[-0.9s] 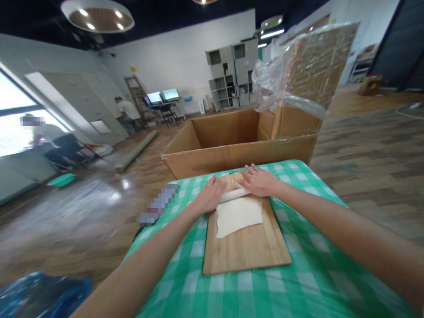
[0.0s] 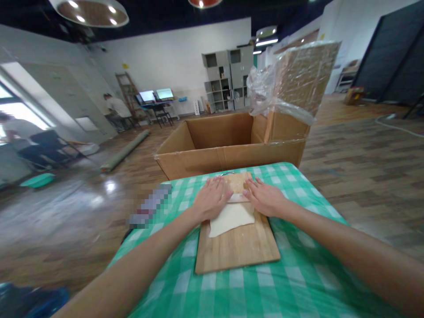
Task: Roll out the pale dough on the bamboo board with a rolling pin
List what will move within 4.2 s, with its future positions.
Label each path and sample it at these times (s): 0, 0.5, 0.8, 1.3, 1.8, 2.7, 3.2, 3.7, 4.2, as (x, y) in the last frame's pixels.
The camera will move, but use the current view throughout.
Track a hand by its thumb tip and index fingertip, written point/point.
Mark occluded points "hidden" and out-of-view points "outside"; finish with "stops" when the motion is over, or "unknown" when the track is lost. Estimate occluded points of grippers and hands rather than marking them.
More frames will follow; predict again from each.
pale wooden rolling pin: (235, 199) (233, 202) (236, 204) (239, 198) (232, 201) (232, 188) (247, 174) (244, 175) (241, 179)
flat sheet of pale dough: (233, 216) (233, 216) (234, 217) (233, 216) (233, 216) (233, 216) (233, 215) (234, 213) (229, 229)
left hand: (230, 194)/(226, 183) (234, 208)/(224, 191) (236, 208)/(232, 189) (235, 195)/(231, 188) (237, 198)/(227, 186) (207, 191)/(207, 188) (227, 215)/(217, 208) (228, 205)/(224, 201) (218, 243)/(218, 243)
right hand: (245, 193)/(245, 186) (243, 195)/(242, 187) (249, 208)/(248, 196) (246, 192)/(245, 180) (240, 191)/(237, 181) (251, 195)/(250, 191) (260, 186)/(263, 187) (260, 187)/(260, 186) (257, 191)/(260, 190)

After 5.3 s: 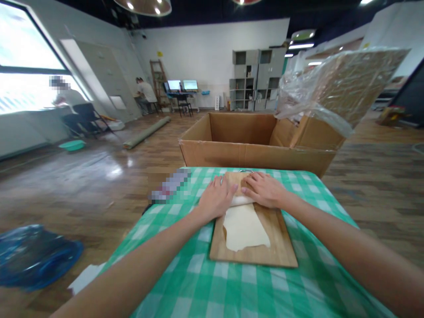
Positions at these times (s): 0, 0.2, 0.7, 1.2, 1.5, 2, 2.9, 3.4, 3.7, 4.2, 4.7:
pale wooden rolling pin: (238, 201) (244, 210) (237, 199) (240, 203) (240, 202) (234, 192) (233, 199) (231, 195) (238, 205) (240, 194) (239, 195)
flat sheet of pale dough: (244, 227) (246, 229) (244, 228) (245, 227) (246, 228) (243, 225) (243, 224) (240, 223) (236, 223) (245, 223) (244, 220)
left hand: (233, 192)/(234, 187) (239, 210)/(231, 193) (228, 192)/(230, 185) (234, 202)/(228, 189) (234, 197)/(228, 185) (226, 179)/(220, 175) (227, 195)/(220, 184) (228, 188)/(223, 176) (233, 195)/(234, 183) (239, 182)/(239, 174) (235, 186)/(236, 178)
right hand: (243, 192)/(246, 187) (249, 211)/(248, 192) (237, 185)/(238, 177) (244, 198)/(244, 184) (242, 193)/(242, 180) (232, 173)/(234, 169) (236, 190)/(238, 182) unknown

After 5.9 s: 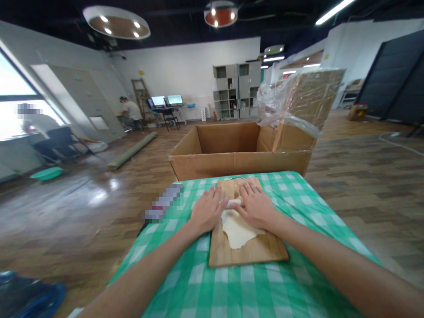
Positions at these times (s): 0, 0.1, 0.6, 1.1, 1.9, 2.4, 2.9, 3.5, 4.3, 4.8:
pale wooden rolling pin: (233, 204) (232, 204) (229, 196) (230, 199) (232, 209) (231, 199) (230, 194) (230, 201) (243, 199) (224, 191)
left hand: (225, 202)/(223, 190) (225, 204)/(222, 191) (225, 186)/(219, 178) (228, 194)/(219, 184) (232, 219)/(222, 199) (228, 195)/(222, 187) (227, 185)/(223, 177) (219, 188)/(220, 183) (238, 253)/(242, 230) (226, 241)/(233, 229)
right hand: (232, 204)/(239, 186) (232, 207)/(239, 188) (226, 184)/(233, 178) (230, 192)/(236, 183) (235, 217)/(239, 195) (233, 193)/(234, 185) (229, 186)/(234, 179) (240, 205)/(239, 198) (251, 217)/(254, 219) (245, 217)/(241, 208)

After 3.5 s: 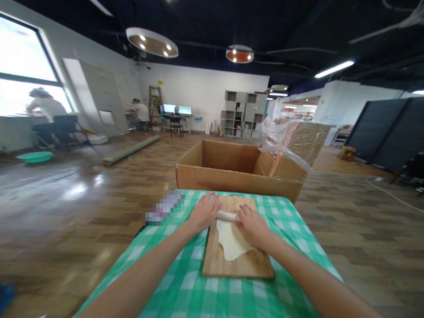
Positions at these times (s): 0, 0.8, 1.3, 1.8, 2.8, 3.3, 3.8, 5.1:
pale wooden rolling pin: (228, 216) (240, 216) (226, 205) (234, 210) (233, 227) stops
left hand: (220, 202)/(221, 198) (231, 266)/(236, 245) (223, 251)/(229, 242) (221, 248)/(219, 227) (226, 216)/(224, 209) (226, 220)/(226, 211) (223, 221)/(227, 215) (222, 218)/(228, 215)
right hand: (237, 221)/(236, 215) (245, 234)/(248, 236) (241, 232)/(238, 224) (247, 230)/(249, 228) (243, 221)/(245, 212) (243, 222)/(244, 217) (241, 218)/(242, 212) (240, 217)/(243, 209)

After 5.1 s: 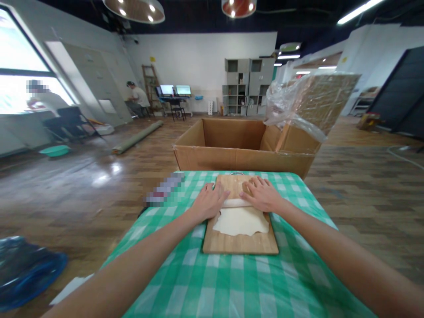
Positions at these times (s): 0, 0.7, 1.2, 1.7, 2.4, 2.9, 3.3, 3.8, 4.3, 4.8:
pale wooden rolling pin: (235, 203) (235, 213) (235, 205) (237, 200) (236, 196) (237, 204) (238, 217) (240, 227) (240, 204) (238, 213)
left hand: (223, 197)/(229, 193) (228, 210)/(221, 196) (225, 199)/(228, 194) (223, 193)/(229, 187) (224, 187)/(228, 182) (231, 202)/(227, 189) (236, 237)/(227, 207) (237, 257)/(230, 223) (236, 198)/(232, 191) (239, 224)/(228, 202)
right hand: (241, 195)/(245, 187) (245, 213)/(247, 194) (244, 194)/(244, 186) (246, 188)/(242, 184) (245, 181)/(243, 179) (244, 196)/(245, 191) (250, 226)/(250, 201) (256, 256)/(254, 217) (246, 203)/(245, 195) (247, 221)/(248, 199)

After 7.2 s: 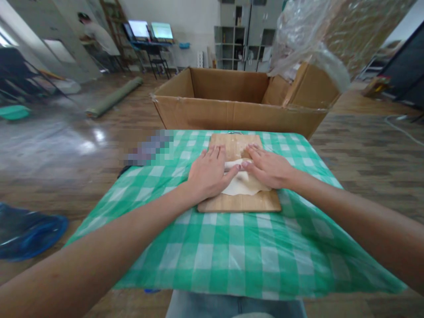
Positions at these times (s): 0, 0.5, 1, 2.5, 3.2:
pale wooden rolling pin: (235, 167) (237, 163) (237, 175) (242, 177) (236, 158)
left hand: (239, 166)/(224, 147) (240, 158)/(227, 152) (235, 192)/(230, 160) (242, 197)/(229, 166) (231, 143)/(226, 132)
right hand: (242, 163)/(244, 150) (242, 156)/(245, 147) (239, 212)/(250, 172) (250, 199)/(255, 165) (237, 158)/(240, 146)

